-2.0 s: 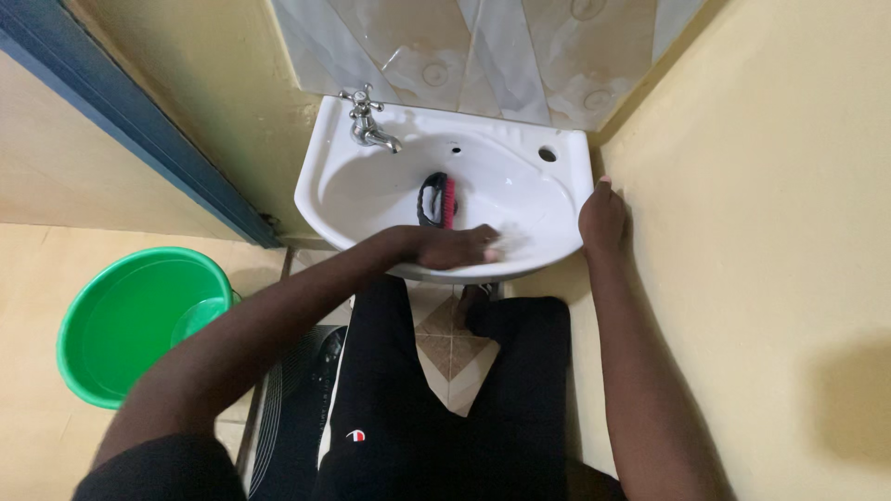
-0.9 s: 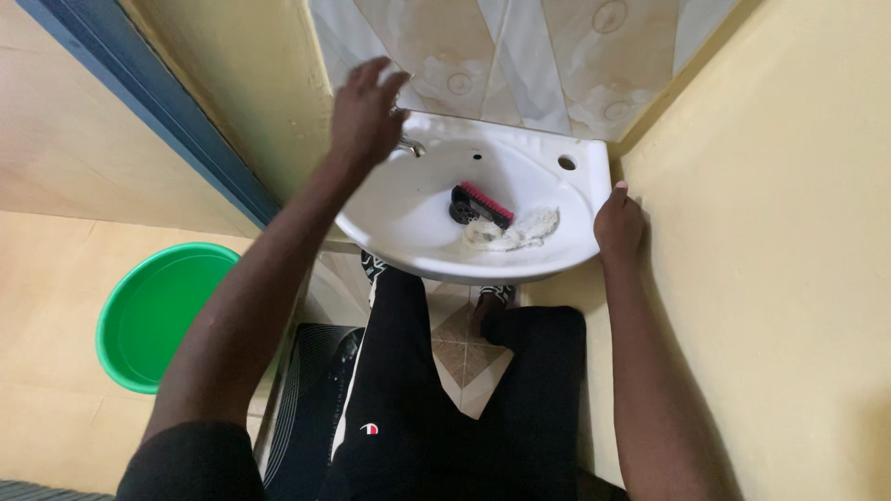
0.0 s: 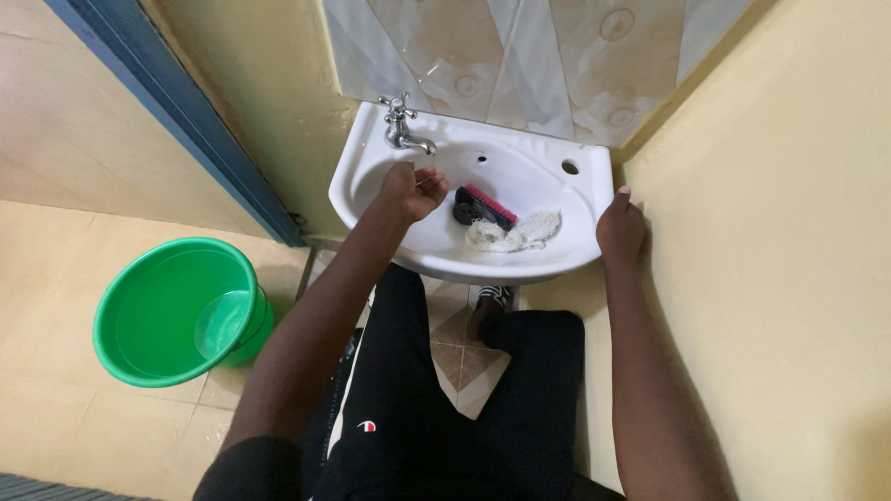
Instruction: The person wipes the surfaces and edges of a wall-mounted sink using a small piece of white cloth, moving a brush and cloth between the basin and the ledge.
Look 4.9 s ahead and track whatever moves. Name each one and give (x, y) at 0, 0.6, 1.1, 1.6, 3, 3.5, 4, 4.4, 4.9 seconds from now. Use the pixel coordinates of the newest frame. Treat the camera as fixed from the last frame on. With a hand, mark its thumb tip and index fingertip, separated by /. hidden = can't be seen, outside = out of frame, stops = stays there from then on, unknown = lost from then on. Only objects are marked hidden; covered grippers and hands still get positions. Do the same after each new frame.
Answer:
left hand: (410, 166)/(430, 169) (398, 157)/(421, 157) (442, 181)/(441, 180) (492, 220)/(498, 221) (427, 157)/(431, 163) (449, 251)/(426, 253) (429, 170)/(434, 167) (422, 160)/(430, 158) (427, 157)/(434, 156)

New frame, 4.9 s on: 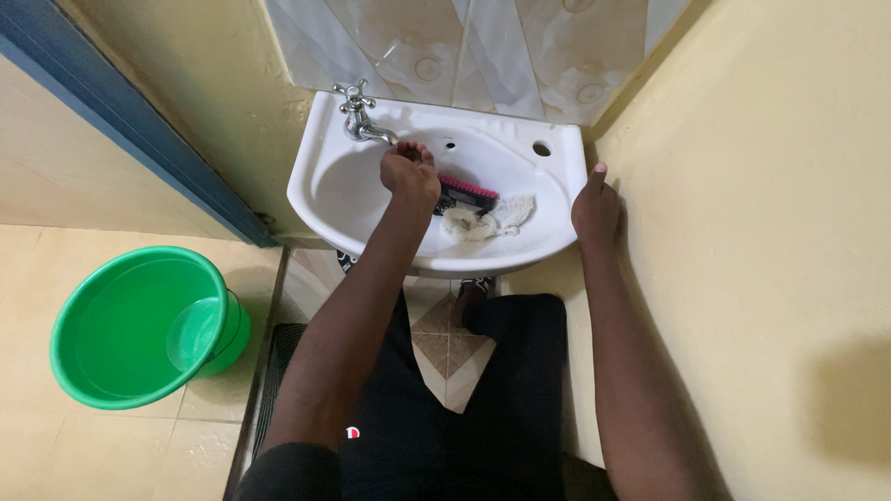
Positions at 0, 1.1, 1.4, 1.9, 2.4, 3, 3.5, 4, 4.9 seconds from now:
black scrub brush with pink bristles: (466, 193) (466, 193) (466, 193) (466, 193) (466, 193) (466, 193) (466, 193) (466, 193) (390, 193)
left hand: (396, 146)/(402, 145) (531, 190)/(542, 198) (451, 128)/(452, 127) (350, 85)/(338, 79) (342, 76)/(350, 78) (364, 105)/(352, 101) (346, 92)/(347, 96) (419, 144)/(422, 138) (445, 200)/(461, 184)

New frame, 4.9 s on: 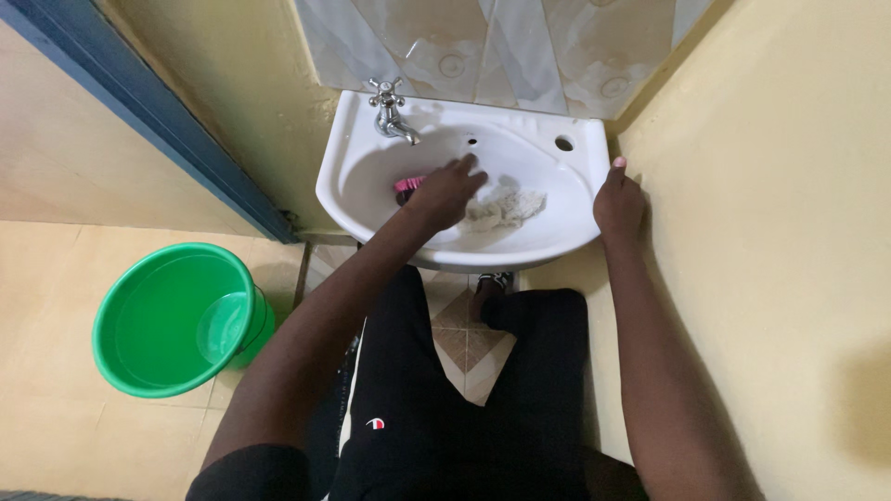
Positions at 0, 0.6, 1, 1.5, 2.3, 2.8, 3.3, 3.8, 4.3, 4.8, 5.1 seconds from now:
small white cloth: (503, 210) (524, 203) (517, 201) (457, 224) (566, 230) (509, 227) (519, 194) (538, 171) (508, 134) (541, 142) (450, 114)
black scrub brush with pink bristles: (414, 189) (447, 180) stops
left hand: (467, 196)/(483, 180) (549, 237)/(538, 211) (542, 235)/(529, 206) (462, 236)/(460, 238) (552, 241)/(554, 230) (504, 248)/(506, 242) (570, 227)/(545, 200) (567, 218)/(546, 179) (532, 196)/(522, 133) (522, 187)/(541, 127) (487, 166)/(468, 107)

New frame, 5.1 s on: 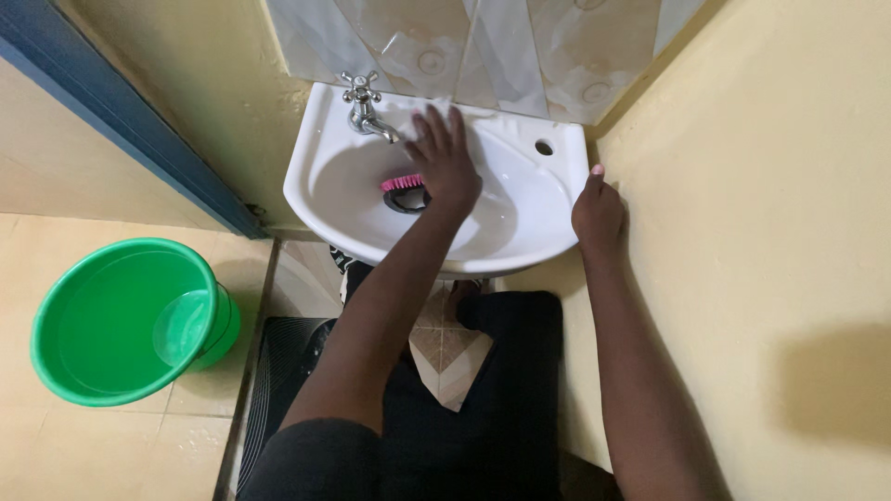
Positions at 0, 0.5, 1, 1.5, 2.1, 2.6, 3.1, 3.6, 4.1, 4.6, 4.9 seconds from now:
small white cloth: (432, 118) (548, 163) (476, 99) (506, 122) (496, 188) (492, 185) (505, 215) (497, 242) (490, 237) stops
left hand: (469, 172)/(450, 112) (509, 208)/(554, 171) (469, 132)/(472, 101) (484, 152)/(494, 129) (496, 139)/(490, 120) (486, 164)/(479, 143) (526, 228)/(531, 210) (510, 253)/(499, 229) (500, 257)/(493, 225) (495, 253)/(491, 221) (498, 249)/(491, 218)
right hand: (597, 167)/(584, 194) (601, 164)/(588, 193) (602, 164)/(585, 194) (601, 163)/(584, 196) (598, 165)/(584, 194) (602, 165)/(587, 195) (603, 163)/(586, 192) (593, 174)/(588, 196) (568, 187)/(589, 175) (557, 270)/(534, 263) (611, 456)/(561, 414)

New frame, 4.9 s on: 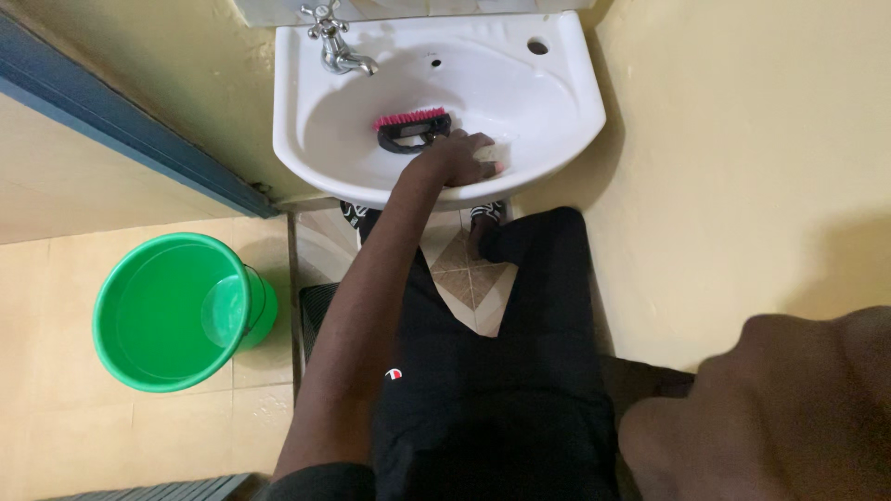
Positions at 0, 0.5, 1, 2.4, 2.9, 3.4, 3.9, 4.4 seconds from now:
small white cloth: (491, 154) (493, 155) (490, 159) (522, 160) (528, 156) (504, 161) (491, 166) (445, 178)
left hand: (501, 170)/(488, 139) (499, 171)/(488, 142) (499, 173)/(490, 143) (522, 165)/(523, 155) (545, 159)/(530, 153) (526, 174)/(525, 162) (490, 181)/(490, 167) (434, 184)/(436, 180)
right hand: (644, 320)/(582, 290) (654, 403)/(586, 340) (645, 405)/(589, 331) (570, 103)/(596, 75) (580, 87)/(592, 87) (574, 88)/(592, 91) (579, 83)/(595, 89) (559, 93)/(596, 64)

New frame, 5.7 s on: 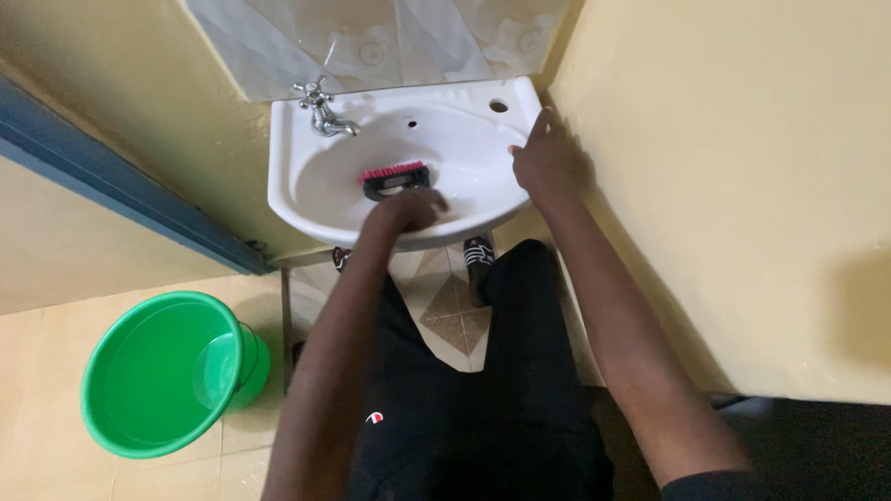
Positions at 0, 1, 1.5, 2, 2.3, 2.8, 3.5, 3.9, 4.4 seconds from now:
small white cloth: (447, 207) (415, 218) (416, 224) (453, 216) (448, 213) hidden hidden hidden hidden
left hand: (440, 212)/(450, 208) (402, 228)/(408, 225) (401, 229)/(399, 233) (448, 206)/(442, 224) (451, 207)/(442, 222) (420, 215)/(409, 221) (468, 211)/(461, 220) (331, 222)/(330, 203) (299, 161)/(289, 130)

